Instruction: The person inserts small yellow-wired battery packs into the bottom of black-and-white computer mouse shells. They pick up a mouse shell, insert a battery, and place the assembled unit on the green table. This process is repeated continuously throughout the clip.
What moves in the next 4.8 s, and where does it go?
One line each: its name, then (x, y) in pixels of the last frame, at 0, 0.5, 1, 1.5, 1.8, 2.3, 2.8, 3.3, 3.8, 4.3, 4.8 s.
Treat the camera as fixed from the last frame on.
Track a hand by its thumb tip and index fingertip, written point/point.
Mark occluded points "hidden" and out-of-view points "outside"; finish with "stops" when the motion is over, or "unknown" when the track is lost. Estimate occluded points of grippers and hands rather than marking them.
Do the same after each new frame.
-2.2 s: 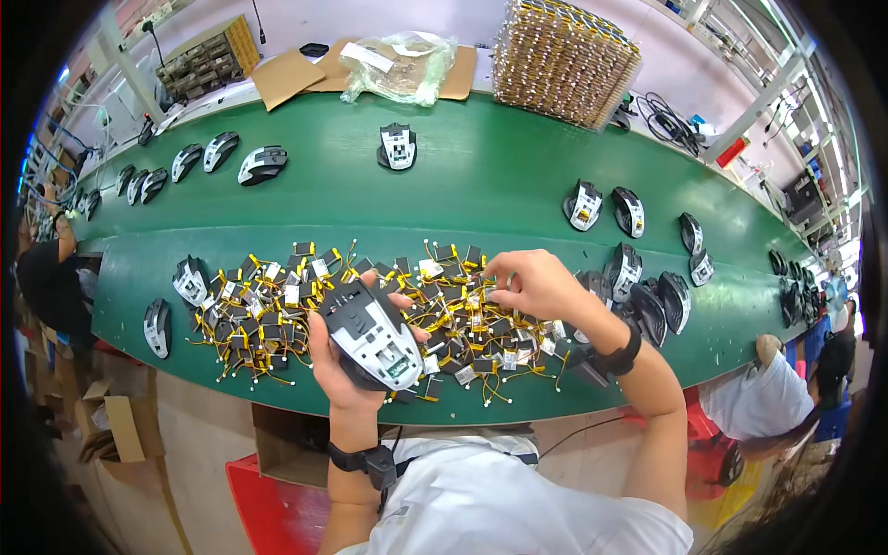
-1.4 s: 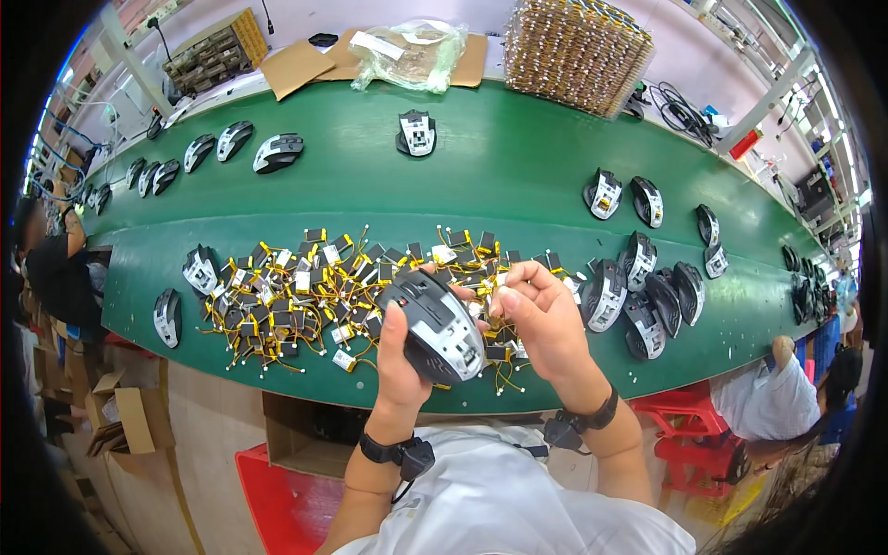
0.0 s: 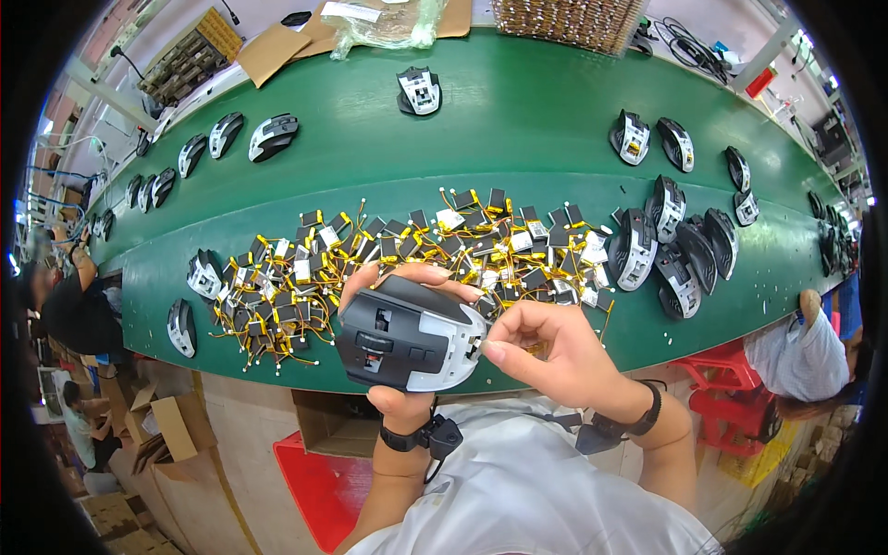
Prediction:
black-and-white mouse shell: (411, 336) (427, 335) (422, 329) (423, 330) (426, 327) (433, 330) (437, 322) (441, 331) (426, 297) (441, 292) (440, 303)
yellow-wired battery pack: hidden hidden hidden (547, 343) (548, 341) hidden hidden hidden (559, 286) (517, 327) (498, 318)
left hand: (368, 425)/(367, 260) (407, 424)/(385, 264) (373, 406)/(378, 255) (380, 419)/(384, 260) (388, 411)/(390, 256) (398, 412)/(397, 260) (376, 371)/(399, 251) (406, 392)/(411, 258) (359, 323)/(404, 230) (370, 302)/(420, 225) (384, 347)/(402, 232)
right hand: (489, 352)/(490, 348) (489, 345)/(494, 347) (497, 341)/(501, 337) (499, 349)/(504, 345) (498, 345)/(504, 345) (502, 347)/(507, 346) (499, 335)/(494, 337) (496, 344)/(489, 357) (548, 304)/(543, 272) (523, 311)/(514, 317) (513, 323)/(514, 310)

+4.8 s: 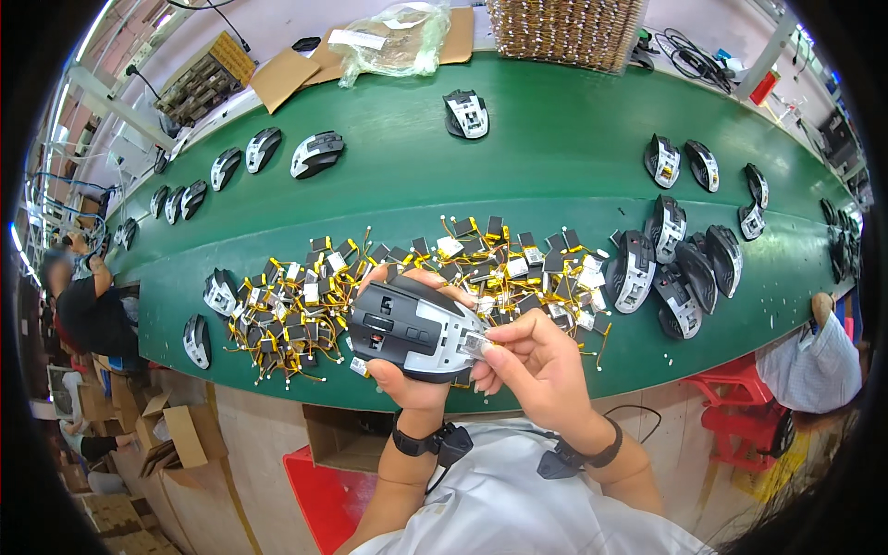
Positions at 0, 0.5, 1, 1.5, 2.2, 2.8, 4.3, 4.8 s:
black-and-white mouse shell: (416, 330) (435, 319) (442, 318) (431, 317) (435, 318) (445, 318) (549, 155) (549, 155)
black-and-white mouse shell: (466, 114) (466, 114) (466, 114) (466, 114) (466, 114) (466, 114) (466, 114) (372, 189)
yellow-wired battery pack: (475, 344) (463, 349) (468, 349) (455, 344) (455, 343) (465, 346) (543, 163) (543, 163)
left hand: (362, 369)/(385, 263) (374, 299)/(445, 256) (387, 294)/(460, 263) (371, 296)/(443, 258) (375, 291)/(448, 259) (377, 283)/(447, 251) (382, 340)/(384, 305) (364, 306)/(363, 255)
right hand: (488, 349)/(491, 337) (476, 373)/(481, 351) (488, 358)/(501, 339) (490, 358)/(491, 341) (501, 369)/(481, 358) (511, 357)/(508, 320) (556, 129)/(555, 117) (421, 191)/(401, 153)

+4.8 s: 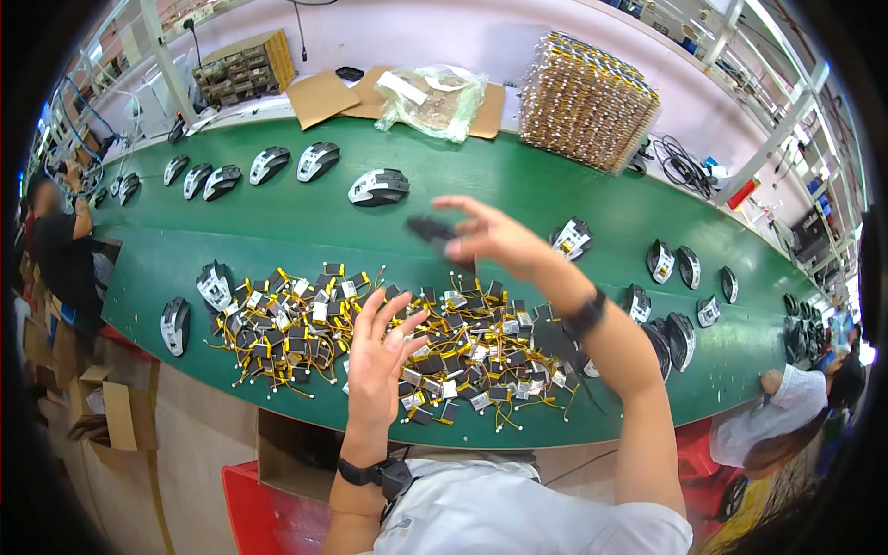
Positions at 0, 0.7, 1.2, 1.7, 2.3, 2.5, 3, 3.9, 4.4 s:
black-and-white mouse shell: (438, 237) (398, 354) (443, 344) (461, 342) (469, 355) (474, 354) (474, 351) (495, 347) (514, 341)
left hand: (391, 335)/(391, 292) (353, 344)/(413, 312) (401, 333)/(447, 308) (396, 325)/(459, 302) (411, 329)/(462, 305) (416, 329)/(474, 320) (417, 329)/(469, 315) (392, 375)/(439, 301) (397, 394)/(438, 308)
right hand: (450, 251)/(437, 213) (505, 333)/(501, 325) (511, 316)/(503, 309) (495, 386)/(496, 372) (502, 402)/(502, 390) (513, 409)/(505, 393) (513, 411)/(503, 389) (490, 405)/(486, 403) (486, 407)/(478, 418)

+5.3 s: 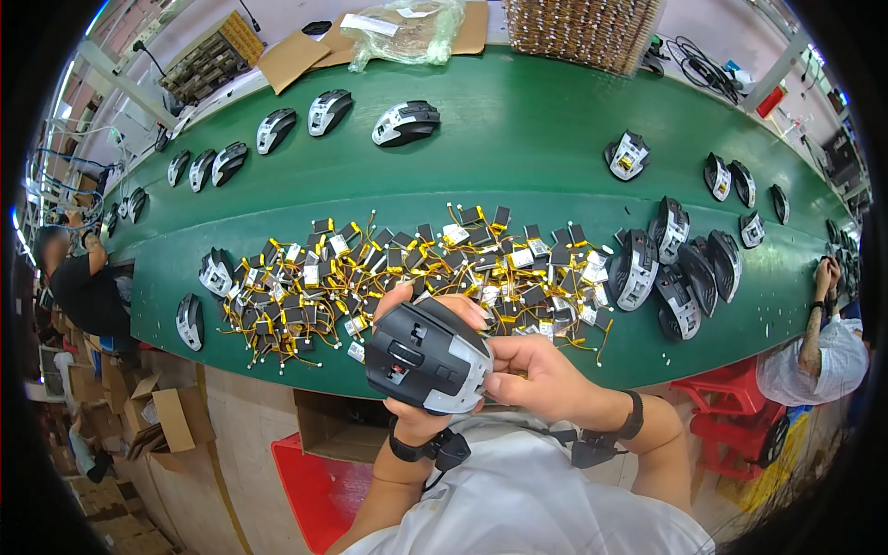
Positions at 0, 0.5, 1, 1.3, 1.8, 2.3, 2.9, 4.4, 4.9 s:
black-and-white mouse shell: (427, 357) (434, 321) (426, 311) (415, 323) (407, 312) (437, 313) (434, 307) (426, 303) (448, 307)
yellow-wired battery pack: hidden (547, 317) (483, 347) (477, 352) (454, 347) (470, 344) (465, 336) (461, 319) (472, 339)
left hand: (375, 413)/(406, 277) (365, 324)/(424, 250) (361, 313)/(415, 243) (355, 352)/(388, 253) (347, 326)/(393, 250) (384, 303)/(449, 248) (373, 300)/(438, 245) (369, 303)/(424, 251) (395, 283)/(465, 250)
right hand: (481, 377)/(469, 385) (533, 327)/(523, 302) (487, 349)/(478, 321) (487, 349)/(488, 341) (477, 371)/(473, 345) (479, 359)/(488, 343) (497, 350)/(500, 336) (499, 361)/(480, 340) (499, 353)/(496, 299)

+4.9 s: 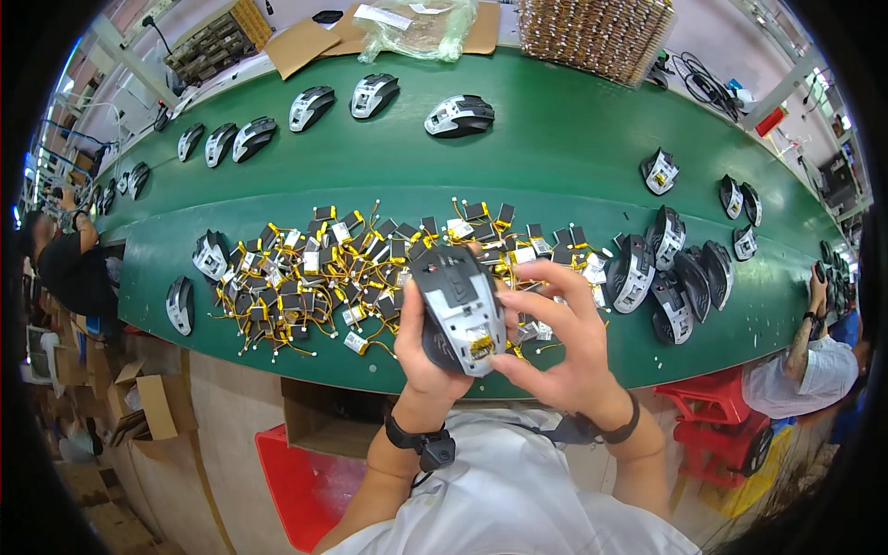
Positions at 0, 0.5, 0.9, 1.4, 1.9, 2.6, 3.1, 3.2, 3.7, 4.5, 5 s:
black-and-white mouse shell: (458, 308) (472, 337) (556, 157) (586, 163) stops
black-and-white mouse shell: (459, 117) (459, 117) (479, 122) (496, 128) (387, 154) (426, 301) (449, 277) (453, 283) (451, 280) (445, 299) (461, 311)
yellow-wired battery pack: (479, 341) (538, 343) (567, 265) (592, 175) stops
yellow-wired battery pack: hidden hidden hidden hidden (522, 262) (524, 300) (493, 352) (491, 351) (487, 348) hidden hidden
left hand: (400, 280)/(473, 251) (484, 248)/(546, 260) (517, 106)/(486, 85) (506, 145)/(482, 109) (371, 116)/(403, 119) (386, 281)/(447, 265) (410, 271)/(436, 256) (417, 276)/(437, 258) (421, 290)/(432, 259) (424, 302)/(464, 256) (422, 291)/(452, 254)
right hand: (504, 356)/(505, 302) (540, 340)/(504, 234) (575, 177)/(561, 118) (611, 251)/(595, 204) (556, 272)/(544, 262) (528, 282)/(514, 267) (524, 297)/(500, 293) (521, 307)/(501, 307) (513, 350)/(505, 346) (503, 362)/(505, 355) (517, 357)/(512, 345)

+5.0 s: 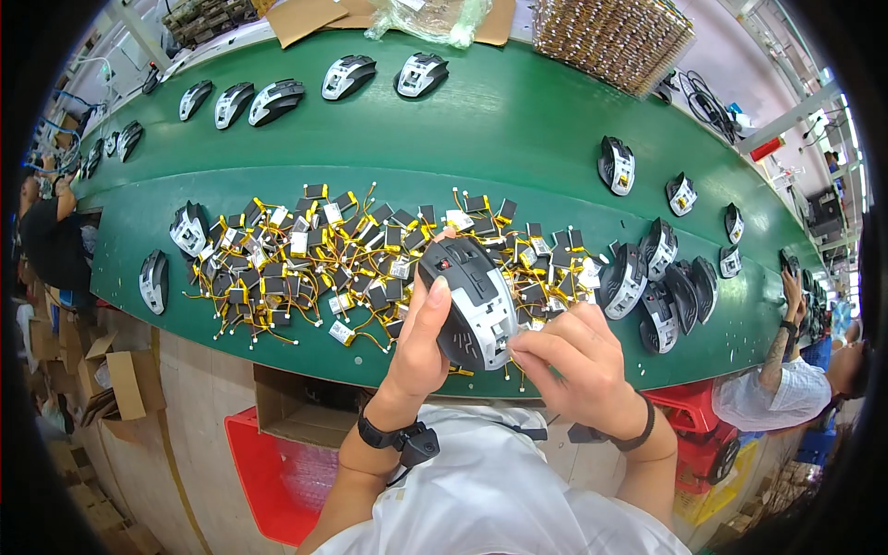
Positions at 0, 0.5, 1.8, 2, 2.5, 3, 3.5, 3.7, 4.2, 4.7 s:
black-and-white mouse shell: (468, 302) (475, 312) (461, 296) (454, 303) (463, 315) (460, 296) (453, 281) (463, 285) (468, 293) (476, 293)
yellow-wired battery pack: hidden hidden hidden hidden hidden (565, 296) (504, 330) (502, 327) (494, 338) (500, 326)
left hand: (429, 277)/(459, 240) (434, 276)/(471, 249) (405, 299)/(437, 223) (416, 338)/(430, 230) (441, 369)/(431, 242) (414, 312)/(426, 231) (389, 267)/(436, 221) (400, 268)/(449, 227) (412, 265)/(484, 249) (439, 282)/(478, 256)
right hand: (523, 356)/(522, 342) (536, 373)/(522, 348) (514, 352)/(518, 316) (500, 357)/(484, 346) (499, 359)/(483, 354) (567, 312)/(563, 275) (511, 337)/(505, 302) (513, 354)/(507, 323) (519, 364)/(504, 337) (511, 339)/(525, 326)

